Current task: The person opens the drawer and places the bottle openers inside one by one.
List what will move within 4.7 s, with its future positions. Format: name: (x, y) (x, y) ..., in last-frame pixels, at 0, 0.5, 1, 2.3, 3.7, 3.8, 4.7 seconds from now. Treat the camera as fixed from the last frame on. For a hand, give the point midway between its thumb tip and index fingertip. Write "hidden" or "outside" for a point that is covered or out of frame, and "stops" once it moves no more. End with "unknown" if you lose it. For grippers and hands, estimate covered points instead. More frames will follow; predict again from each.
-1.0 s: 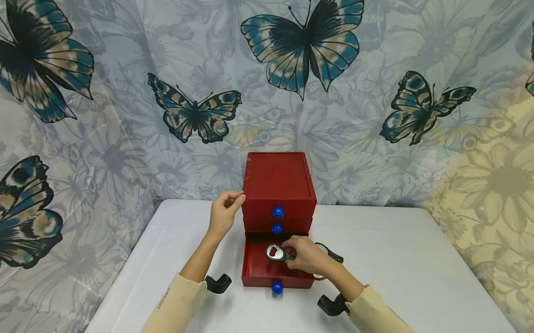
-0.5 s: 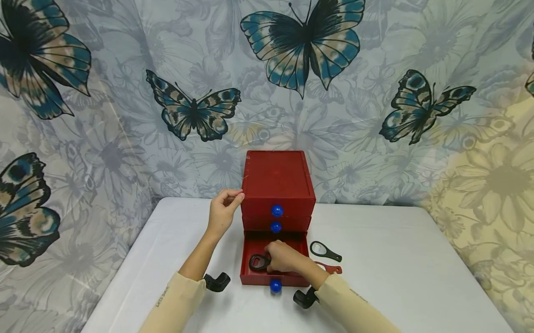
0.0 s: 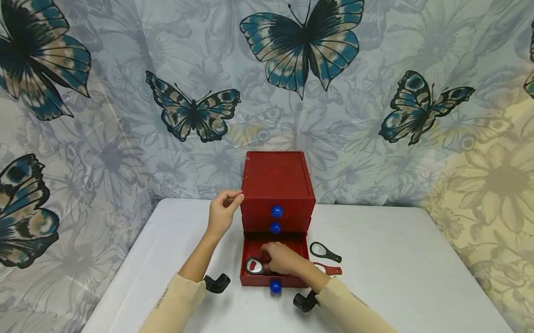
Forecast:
red bottle opener: (329, 270) (329, 270) (323, 270) (319, 250) (271, 257) stops
right hand: (269, 263) (301, 248) (331, 269) (330, 257) (292, 251) (301, 250) (336, 256)

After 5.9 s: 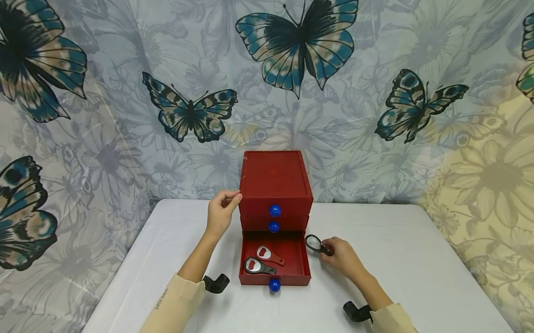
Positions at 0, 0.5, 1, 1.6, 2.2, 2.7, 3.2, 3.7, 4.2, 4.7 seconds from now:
black bottle opener: (320, 246) (318, 241) (312, 242) (297, 242) (282, 245) (280, 245) (280, 247) (281, 248) stops
right hand: (330, 251) (329, 247) (323, 248) (307, 248) (292, 251) (293, 250) (292, 255) (291, 255) (283, 270) (276, 309)

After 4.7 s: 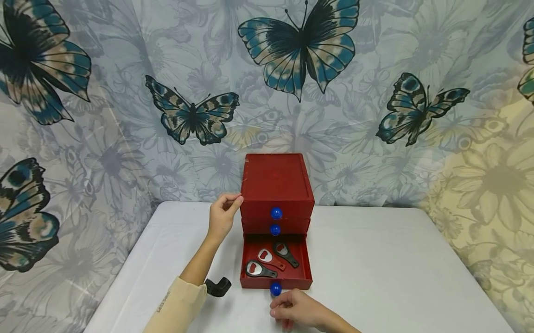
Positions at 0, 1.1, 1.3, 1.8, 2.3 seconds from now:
red drawer with blue knob: (276, 268) (276, 267) (275, 261) (275, 246) (276, 238)
right hand: (277, 313) (278, 296) (278, 288) (280, 262) (279, 250)

